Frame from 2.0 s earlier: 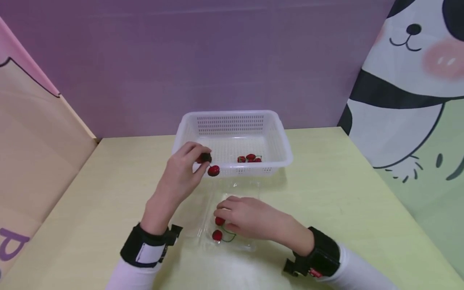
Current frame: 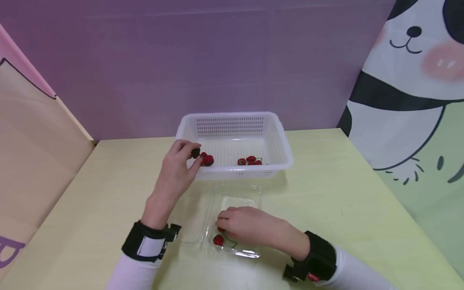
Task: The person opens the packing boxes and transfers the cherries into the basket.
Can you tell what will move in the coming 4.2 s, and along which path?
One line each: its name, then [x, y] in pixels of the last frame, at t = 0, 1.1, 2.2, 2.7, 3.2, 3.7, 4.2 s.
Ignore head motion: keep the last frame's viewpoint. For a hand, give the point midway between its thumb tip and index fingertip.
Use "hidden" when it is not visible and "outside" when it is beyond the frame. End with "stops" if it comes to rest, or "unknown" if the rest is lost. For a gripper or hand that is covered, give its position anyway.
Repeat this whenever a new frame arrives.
pair of red cherries on a stem: [221, 236] [225, 236] [232, 204] [249, 164] [261, 153] [264, 151] [267, 148]
left hand: [202, 153] [207, 161] stops
right hand: [223, 231] [227, 230] [236, 196] [256, 160] [267, 150] [270, 148] [273, 146]

